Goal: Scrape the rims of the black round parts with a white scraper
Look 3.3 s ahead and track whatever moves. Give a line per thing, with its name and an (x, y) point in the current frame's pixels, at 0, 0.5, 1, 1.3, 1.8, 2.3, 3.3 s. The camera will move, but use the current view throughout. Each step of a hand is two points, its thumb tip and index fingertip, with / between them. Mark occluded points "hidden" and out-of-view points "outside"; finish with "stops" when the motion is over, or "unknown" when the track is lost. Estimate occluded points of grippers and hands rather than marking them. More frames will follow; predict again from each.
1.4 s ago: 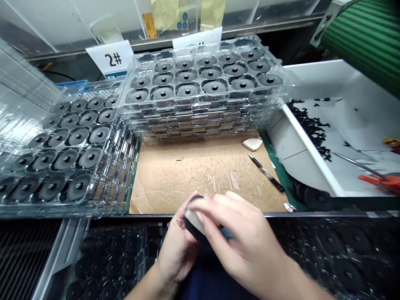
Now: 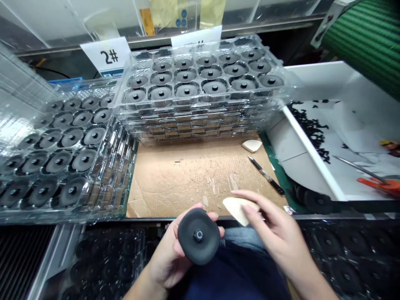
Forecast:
black round part: (199, 236) (192, 235) (202, 261) (192, 238) (195, 238) (195, 232) (186, 223)
white triangular scraper: (238, 209) (219, 220) (218, 220) (218, 219) (217, 228) (233, 223) (212, 192)
left hand: (186, 249)/(201, 208) (178, 248)/(193, 208) (190, 250)/(207, 222) (181, 242)/(193, 209) (183, 252)/(193, 210) (183, 248)/(191, 206) (186, 248)/(157, 196)
right hand: (239, 210)/(227, 200) (222, 212)/(212, 209) (212, 242)/(187, 242) (225, 215)/(214, 208) (216, 223)/(206, 218) (234, 218)/(222, 208) (217, 202)/(211, 189)

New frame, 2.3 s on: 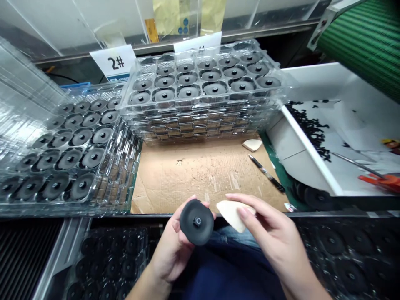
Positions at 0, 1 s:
black round part: (197, 222) (189, 212)
white triangular scraper: (233, 213) (214, 189)
left hand: (186, 234)/(193, 199) (188, 234)/(162, 187)
right hand: (233, 209)/(223, 201) (219, 198)/(212, 186)

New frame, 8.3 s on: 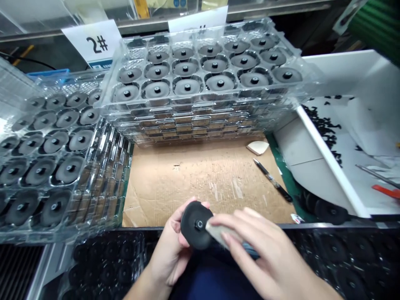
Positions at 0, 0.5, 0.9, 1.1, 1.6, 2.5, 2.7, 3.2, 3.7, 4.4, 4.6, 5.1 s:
black round part: (198, 225) (206, 256) (200, 229) (197, 222) (194, 243) (204, 273) (205, 267) (214, 275) (205, 289) (199, 250) (189, 240) (203, 255)
white triangular scraper: (220, 233) (218, 220) (217, 214) (218, 213) (204, 279) (237, 218) (231, 240) (216, 256) (171, 282) (212, 244) (197, 282) (212, 241)
left hand: (187, 238)/(194, 201) (211, 237)/(218, 228) (183, 233)/(202, 205) (185, 225)/(196, 202) (199, 247)/(197, 214) (206, 282)/(205, 231) (184, 287)/(205, 226) (202, 294)/(217, 248) (190, 272)/(204, 221) (185, 271)/(194, 213) (186, 260)/(190, 212) (186, 283)/(198, 219)
right hand: (225, 234)/(206, 226) (208, 233)/(188, 240) (219, 209)/(210, 203) (222, 217)/(213, 207) (199, 267)/(179, 270) (238, 215)/(227, 206) (231, 234)/(221, 224) (227, 263)/(201, 259) (217, 285)/(185, 278) (229, 250)/(213, 229) (196, 266)/(174, 263) (229, 255)/(203, 242)

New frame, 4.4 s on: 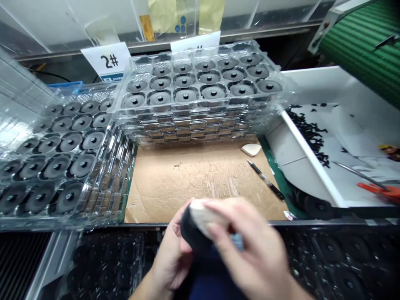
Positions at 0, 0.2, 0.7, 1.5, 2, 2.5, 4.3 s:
black round part: (196, 229) (187, 223) (198, 232) (192, 225) (195, 222) (193, 216) (195, 236)
white triangular scraper: (205, 217) (192, 247) (205, 215) (216, 212) (223, 205) (172, 219) hidden
left hand: (183, 242)/(193, 202) (184, 235)/(189, 202) (184, 248)/(196, 206) (175, 233)/(194, 201) (183, 228)/(194, 200) (191, 230)/(194, 202) (182, 237)/(189, 208)
right hand: (219, 223)/(206, 205) (193, 236)/(174, 235) (218, 225)/(198, 218) (216, 204)/(209, 197) (223, 205)/(215, 195) (199, 244)/(179, 229) (199, 216)/(179, 217)

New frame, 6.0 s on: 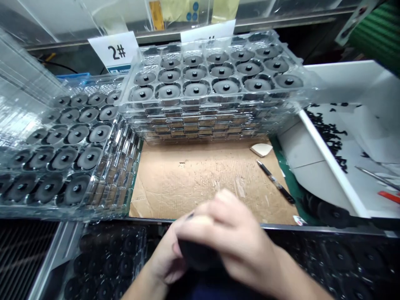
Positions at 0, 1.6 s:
black round part: (199, 247) (205, 273)
left hand: (199, 239)/(206, 212) outside/(193, 208)
right hand: (204, 226)/(183, 232) (218, 292)/(213, 285)

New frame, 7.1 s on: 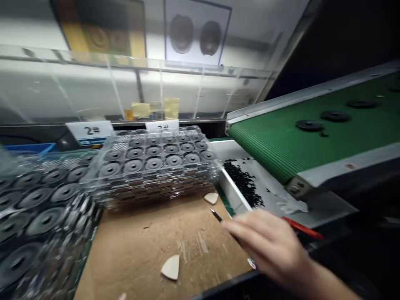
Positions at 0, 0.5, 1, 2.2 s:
black round part: (309, 126) (305, 125) (229, 188) (117, 291)
right hand: (249, 215)/(228, 209) (292, 111)/(295, 112) (244, 202)/(235, 173) (166, 278)/(161, 275)

